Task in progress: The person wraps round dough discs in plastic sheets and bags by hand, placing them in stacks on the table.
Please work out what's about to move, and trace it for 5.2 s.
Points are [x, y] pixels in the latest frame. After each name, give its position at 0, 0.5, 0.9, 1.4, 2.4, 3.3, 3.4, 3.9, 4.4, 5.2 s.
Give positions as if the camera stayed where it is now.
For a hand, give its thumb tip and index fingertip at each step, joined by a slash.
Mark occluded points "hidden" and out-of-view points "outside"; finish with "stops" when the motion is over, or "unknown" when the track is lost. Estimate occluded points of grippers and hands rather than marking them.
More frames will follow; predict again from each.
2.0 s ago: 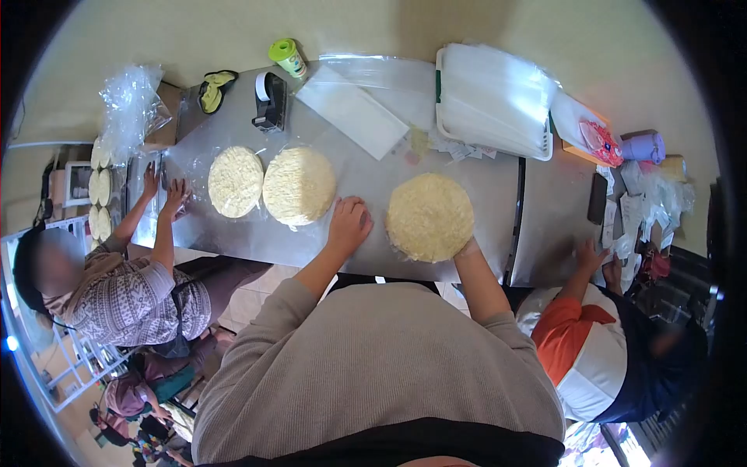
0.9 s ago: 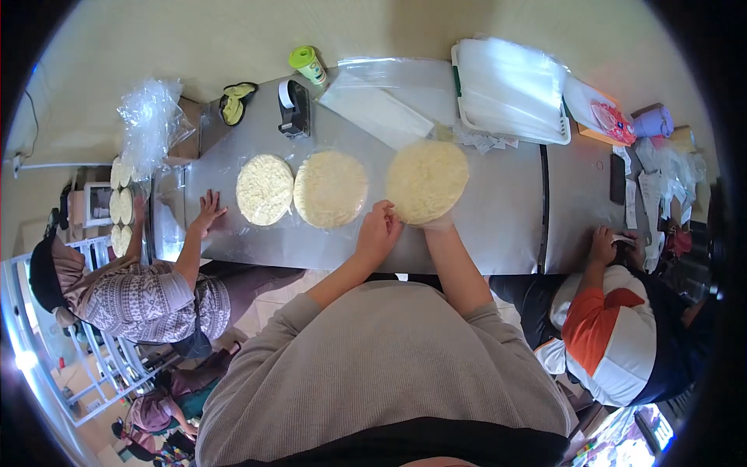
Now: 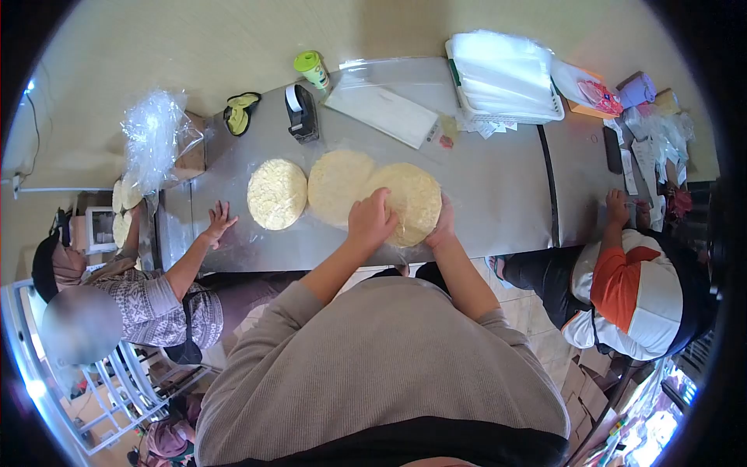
round dough disc in film: [404, 204] [397, 191] [424, 173] [432, 195] [434, 227] [438, 190] [438, 190] [437, 187] [532, 179] [577, 169]
clear plastic bag: [391, 196] [386, 188] [410, 177] [432, 195] [432, 235] [435, 202] [435, 204] [438, 192] [529, 183] [578, 174]
left hand: [393, 211]/[389, 196] [426, 225]/[424, 222] [406, 211]/[387, 183] [374, 187]/[396, 187] [386, 215]/[405, 218] [398, 208]/[407, 218] [399, 225]/[405, 234] [461, 207]/[454, 223] [483, 163]/[482, 170] [461, 212]/[453, 202]
right hand: [440, 190]/[416, 182] [432, 192]/[412, 182] [477, 174]/[450, 155] [482, 181]/[460, 177] [471, 224]/[457, 221] [449, 245]/[441, 241] [468, 250]/[459, 248] [463, 221]/[464, 192] [591, 195]/[586, 186] [514, 95]/[511, 88]

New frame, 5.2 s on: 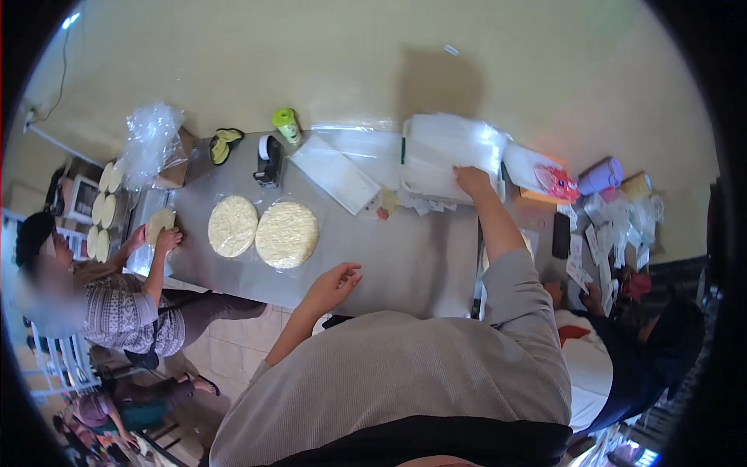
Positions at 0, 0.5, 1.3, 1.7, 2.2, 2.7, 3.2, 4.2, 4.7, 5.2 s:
clear plastic bag: [453, 158] [454, 158] [386, 158] [352, 201] [323, 265] [245, 225] [205, 271] [322, 230] [336, 239] [326, 235]
left hand: [359, 277]/[358, 268] [307, 266]/[309, 256] [318, 237]/[339, 238] [295, 253]/[307, 251] [287, 274]/[280, 276] [201, 256]/[197, 257] [170, 278]/[167, 277] [324, 229]/[327, 226] [303, 241]/[303, 221] [294, 256]/[295, 240]
right hand: [457, 178]/[457, 171] [461, 176]/[460, 177] [362, 168]/[358, 167] [331, 231]/[345, 229] [284, 253]/[289, 245] [306, 255]/[316, 250] [287, 232]/[291, 229] unknown

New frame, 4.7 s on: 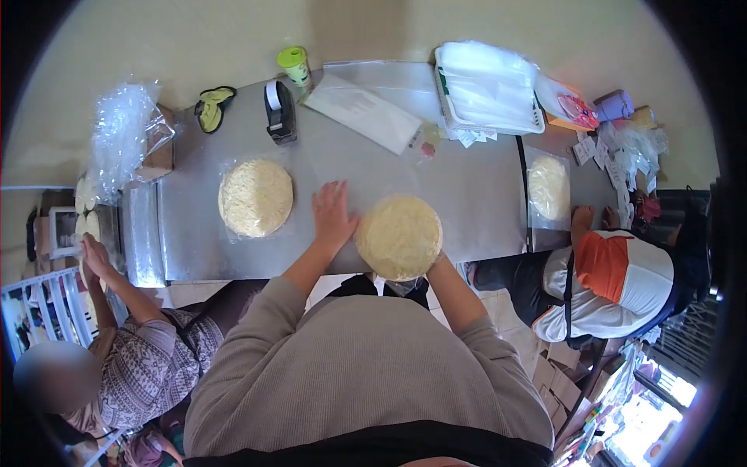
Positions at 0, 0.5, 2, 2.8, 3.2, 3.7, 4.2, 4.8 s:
round dough disc in film: hidden hidden [394, 197] [550, 174] [554, 157] stops
clear plastic bag: [371, 193] [358, 191] [387, 200] [547, 180] [556, 162] stops
clear plastic bag: hidden hidden hidden [495, 86] [530, 106] [386, 208] [299, 290] [216, 315]
left hand: [355, 207]/[351, 183] [347, 228]/[343, 208] [428, 220]/[425, 234] [460, 79]/[447, 82] [493, 70]/[494, 82] [349, 197]/[343, 185] [277, 273]/[284, 263] [182, 346]/[182, 334]

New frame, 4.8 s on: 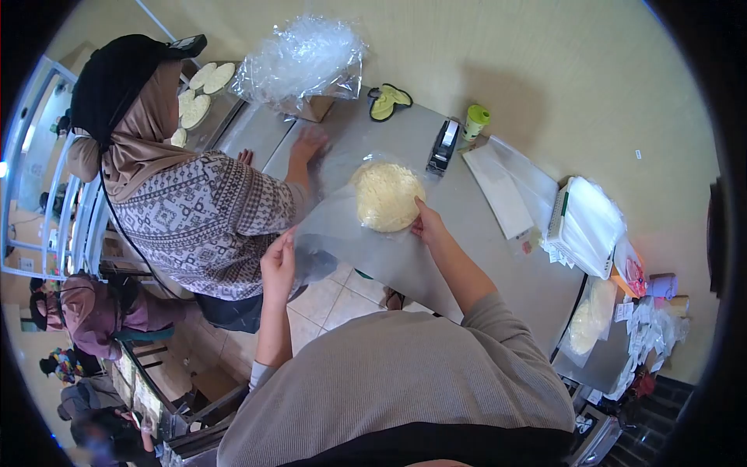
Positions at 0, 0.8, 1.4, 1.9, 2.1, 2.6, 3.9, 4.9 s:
round dough disc in film: [388, 196] hidden hidden hidden hidden hidden [498, 228] [460, 258]
clear plastic bag: [344, 239] [441, 229] [486, 258] [494, 256] [492, 250] [489, 243] [493, 228] [459, 262]
left hand: [289, 239]/[294, 231] [417, 246]/[426, 233] [496, 284]/[501, 272] [471, 282]/[474, 268] [470, 277]/[468, 262] [476, 256]/[477, 247] [481, 254]/[481, 235] [451, 295]/[453, 304]

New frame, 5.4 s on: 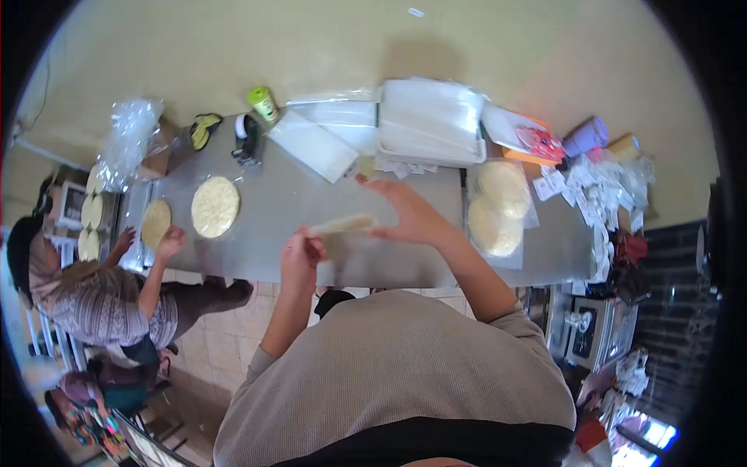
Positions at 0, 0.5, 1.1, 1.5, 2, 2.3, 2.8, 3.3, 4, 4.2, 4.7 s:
round dough disc in film: [347, 225] [494, 206] [475, 192] stops
round dough disc in film: [215, 207] [215, 207] [215, 207] [215, 207] [215, 207] [215, 207] [215, 207] [215, 207] [215, 205] [211, 203] [272, 166]
clear plastic bag: [347, 231] [493, 211] [476, 198] stops
clear plastic bag: hidden hidden [427, 117] [423, 114] [418, 114] [366, 113] [239, 182] [207, 253] [172, 263] [168, 274] [185, 229]
left hand: [300, 229]/[312, 240] [328, 219]/[347, 230] [286, 265]/[300, 263] [248, 262]/[261, 259] [228, 262]/[240, 259] [212, 255]/[224, 252] [217, 213]/[231, 209] [210, 239]/[205, 249] [162, 288]/[158, 294] [154, 291]/[151, 298] [184, 242]/[176, 247]
right hand: [372, 217]/[369, 197] [512, 197]/[507, 190] [440, 138]/[443, 130] [439, 121]/[441, 119] [425, 127]/[427, 125] [375, 84]/[382, 87] [250, 175]/[257, 183] [198, 225]/[213, 222] [219, 200]/[229, 206] [214, 193]/[217, 193] [310, 143]/[281, 137]

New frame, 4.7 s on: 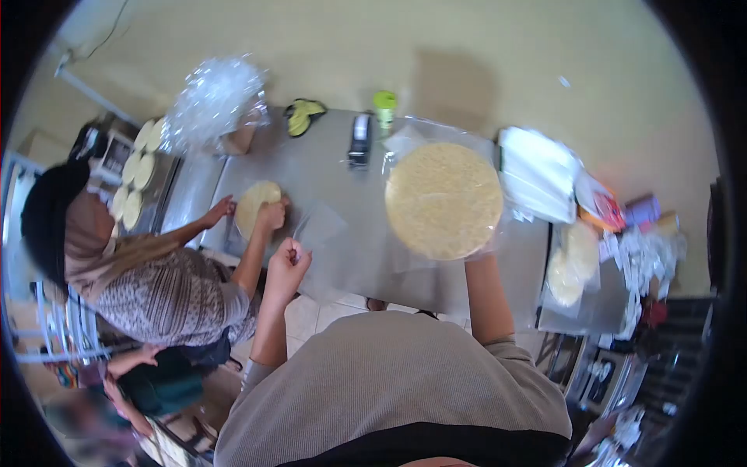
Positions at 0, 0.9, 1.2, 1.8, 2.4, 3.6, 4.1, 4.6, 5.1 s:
round dough disc in film: [444, 201] hidden hidden hidden [470, 243] [427, 262] [425, 256] [439, 259] [556, 305]
clear plastic bag: [315, 239] [446, 237] [439, 230] [437, 236] [445, 244] [424, 268] [426, 265] [440, 265] [559, 306]
left hand: [311, 255]/[300, 258] [479, 255]/[472, 248] [441, 267]/[437, 251] [430, 277]/[430, 258] [443, 280]/[433, 257] [434, 319]/[424, 313] [432, 306]/[434, 315] [439, 291]/[442, 302] [509, 294]/[501, 307]

